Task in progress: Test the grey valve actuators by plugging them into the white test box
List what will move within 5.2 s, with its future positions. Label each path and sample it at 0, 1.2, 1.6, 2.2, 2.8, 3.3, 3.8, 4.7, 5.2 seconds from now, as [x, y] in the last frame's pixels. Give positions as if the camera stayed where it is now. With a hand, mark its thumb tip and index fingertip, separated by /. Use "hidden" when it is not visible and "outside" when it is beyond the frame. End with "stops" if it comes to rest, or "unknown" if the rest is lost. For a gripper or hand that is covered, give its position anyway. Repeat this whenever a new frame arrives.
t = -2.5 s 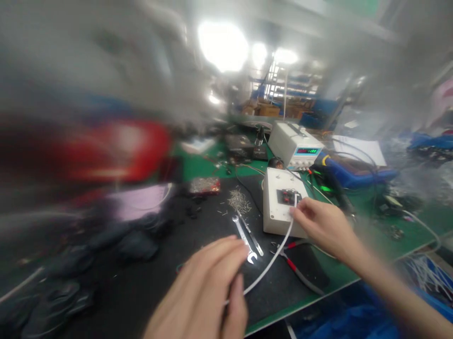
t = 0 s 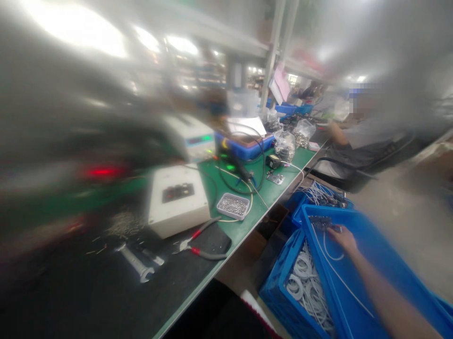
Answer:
grey valve actuator with circuit board and white cable: hidden hidden hidden hidden outside outside hidden [95, 257] [85, 273]

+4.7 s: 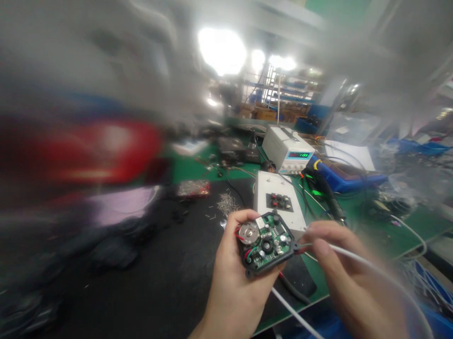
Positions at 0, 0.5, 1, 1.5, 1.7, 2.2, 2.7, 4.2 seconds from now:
grey valve actuator with circuit board and white cable: [265, 243] [262, 254] [261, 253] [271, 262] [270, 251] [301, 233] [298, 232] [294, 232]
left hand: [289, 251]/[260, 222] [278, 255]/[254, 227] [279, 256]/[251, 231] [275, 268]/[263, 237] [273, 261]/[265, 230] [291, 232]/[294, 219] [287, 229]/[290, 217] [281, 228]/[283, 219]
right hand: [318, 241]/[313, 240] [310, 242]/[308, 239] [309, 245]/[302, 238] [308, 243]/[302, 234] [314, 215]/[310, 209] [296, 187]/[295, 188] [294, 189]/[292, 188] [290, 190]/[289, 189]

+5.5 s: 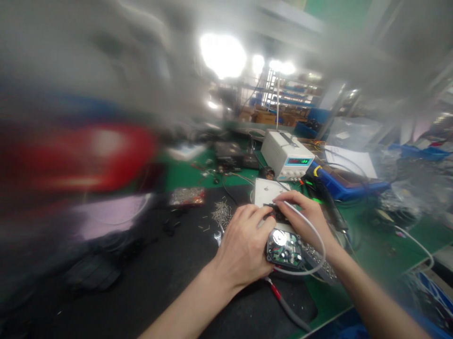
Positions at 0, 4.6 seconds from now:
grey valve actuator with circuit board and white cable: [285, 249] outside
left hand: [276, 244]/[275, 233] outside
right hand: [282, 203]/[278, 204] outside

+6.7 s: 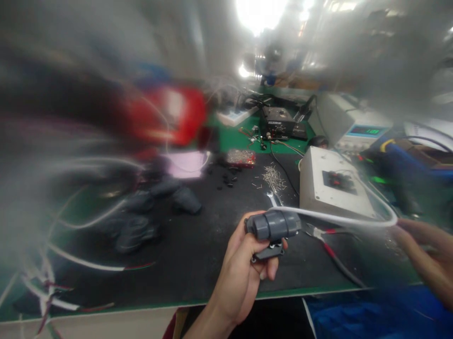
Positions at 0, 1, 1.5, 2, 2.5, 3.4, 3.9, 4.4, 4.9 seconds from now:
grey valve actuator with circuit board and white cable: [260, 241] [265, 238] [252, 239] [251, 240] [252, 240] [251, 236] stops
grey plastic valve body: [275, 226] [266, 224] [264, 219] [266, 220] [269, 221] [273, 228] [268, 220] [268, 222] [273, 225]
left hand: [266, 235]/[270, 223] [269, 228]/[269, 221] [256, 232]/[259, 223] [257, 234]/[259, 223] [259, 235]/[259, 221] [262, 235]/[257, 219] [260, 234]/[259, 222] [261, 234]/[261, 225] [266, 235]/[260, 220]
right hand: [394, 238]/[392, 229] [393, 229]/[388, 231] [296, 254]/[289, 255] [303, 259]/[298, 255] [296, 262]/[292, 265] [292, 264]/[279, 255] [299, 261]/[293, 257] [301, 254]/[293, 245] [286, 246]/[284, 245]

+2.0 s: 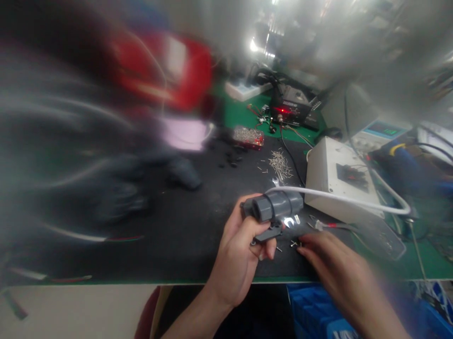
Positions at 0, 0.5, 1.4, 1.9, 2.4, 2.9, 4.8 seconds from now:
grey valve actuator with circuit board and white cable: [259, 224] [260, 224] [258, 220] [260, 222] [260, 221] [258, 219] [269, 267]
grey plastic valve body: [278, 205] [281, 207] [284, 215] [280, 206] [280, 208] [284, 211] [306, 290]
left hand: [268, 219]/[268, 208] [270, 220]/[269, 206] [272, 221]/[266, 203] [271, 219]/[269, 207] [272, 220]/[271, 210] [277, 221]/[269, 204] [309, 331]/[281, 244]
right hand: [306, 249]/[301, 244] [311, 253]/[306, 256] [304, 255]/[292, 244] [302, 251]/[295, 246] [316, 245]/[308, 235] [301, 235]/[299, 234] [334, 314]/[321, 259]

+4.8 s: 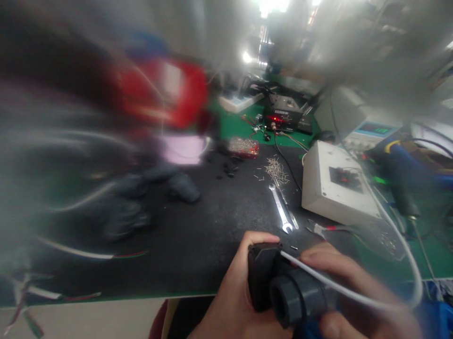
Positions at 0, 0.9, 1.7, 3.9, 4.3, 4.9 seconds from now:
grey valve actuator with circuit board and white cable: [263, 275] [271, 272] [251, 253] [266, 270] [265, 270] [271, 279]
grey plastic valve body: [299, 296] [308, 302] [281, 265] [300, 294] [300, 292] [296, 302]
left hand: [304, 337]/[276, 251] [298, 325]/[287, 255] [284, 293]/[270, 235] [294, 318]/[282, 253] [295, 311]/[286, 254] [298, 289]/[284, 244]
right hand: [322, 318]/[310, 264] [309, 256]/[316, 270] [292, 249]/[297, 255] unknown

